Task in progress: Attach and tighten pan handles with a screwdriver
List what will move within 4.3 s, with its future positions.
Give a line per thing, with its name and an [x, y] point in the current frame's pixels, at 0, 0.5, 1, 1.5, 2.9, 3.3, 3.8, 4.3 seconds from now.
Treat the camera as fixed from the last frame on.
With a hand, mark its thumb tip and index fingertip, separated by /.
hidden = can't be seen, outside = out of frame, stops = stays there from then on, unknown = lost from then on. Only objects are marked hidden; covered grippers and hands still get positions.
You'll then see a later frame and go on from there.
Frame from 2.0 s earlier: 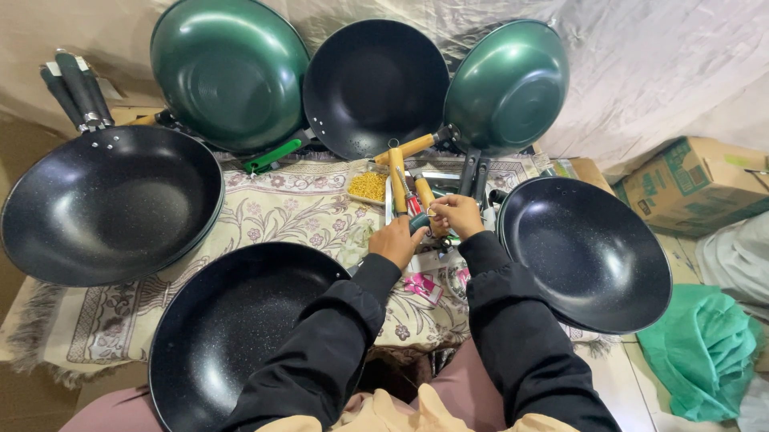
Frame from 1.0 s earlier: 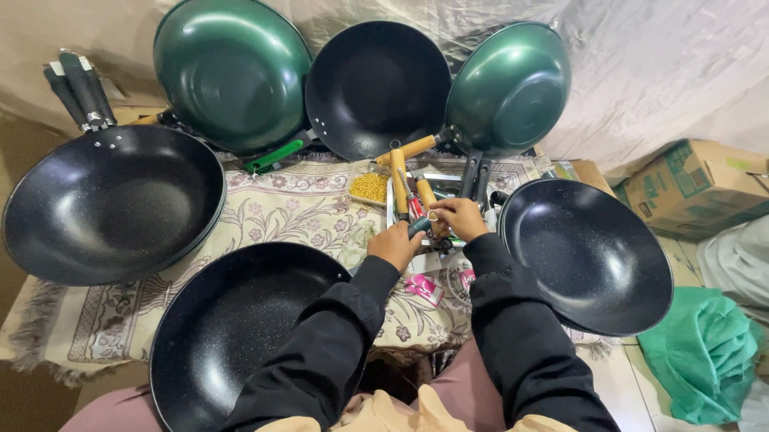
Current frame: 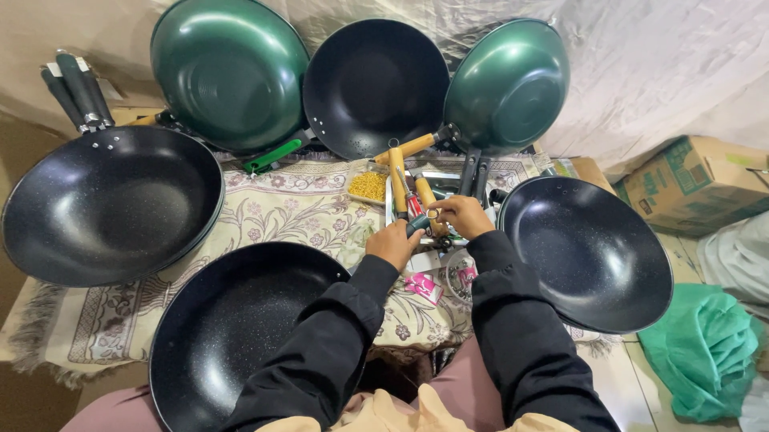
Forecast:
right hand: [437, 219]/[429, 208] [431, 224]/[428, 208] [431, 211]/[427, 203] [428, 214]/[425, 201] [426, 216]/[423, 208] [424, 211]/[422, 210] [419, 207]/[422, 217] [417, 206]/[427, 223]

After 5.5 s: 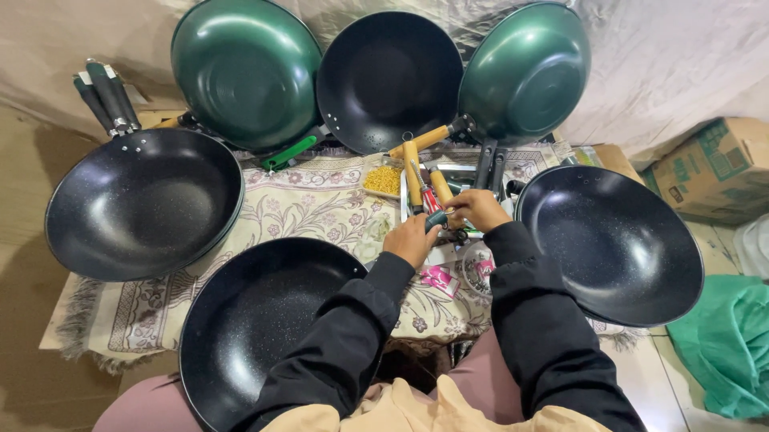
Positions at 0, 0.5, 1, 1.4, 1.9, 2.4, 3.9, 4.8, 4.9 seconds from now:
left hand: [440, 228]/[425, 222] [441, 228]/[426, 222] [439, 229]/[426, 220] [421, 250]/[406, 245] stops
right hand: [453, 215]/[446, 204] [448, 213]/[445, 209] [438, 204]/[446, 218] [443, 201]/[455, 220] [445, 211]/[448, 219] [454, 211]/[450, 197] [446, 205]/[446, 212] [455, 218]/[440, 205] [448, 226]/[437, 211]

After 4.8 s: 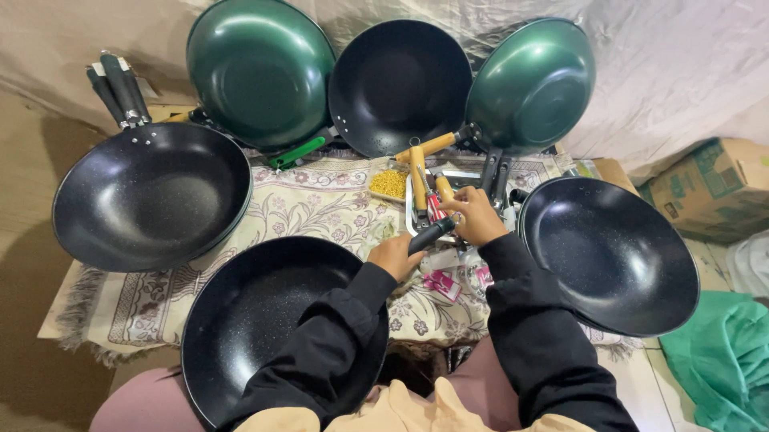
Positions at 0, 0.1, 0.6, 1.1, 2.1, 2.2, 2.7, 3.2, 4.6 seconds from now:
right hand: [457, 222]/[442, 208] [450, 231]/[440, 215] [449, 236]/[438, 217] [442, 206]/[450, 215] [452, 210]/[452, 207] [452, 209]/[451, 207] [452, 207]/[452, 200] [447, 207]/[447, 203] [440, 215]/[440, 208]

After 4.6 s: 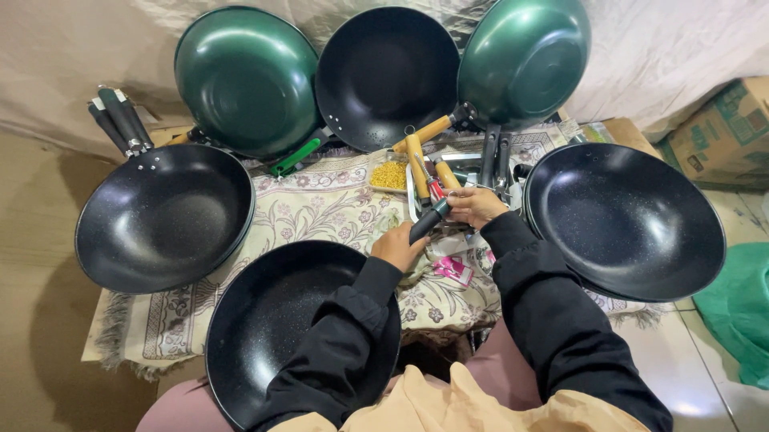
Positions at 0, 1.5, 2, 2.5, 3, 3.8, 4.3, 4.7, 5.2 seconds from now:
left hand: [427, 239]/[413, 235] [444, 218]/[430, 213] [450, 222]/[432, 209] [444, 219]/[430, 215] stops
right hand: [443, 201]/[443, 193] [444, 194]/[459, 197] [445, 194]/[452, 194] [447, 184]/[456, 200] [441, 198]/[449, 194] [451, 199]/[454, 198] [445, 198]/[447, 202] [444, 189]/[453, 199] [440, 197]/[452, 197]

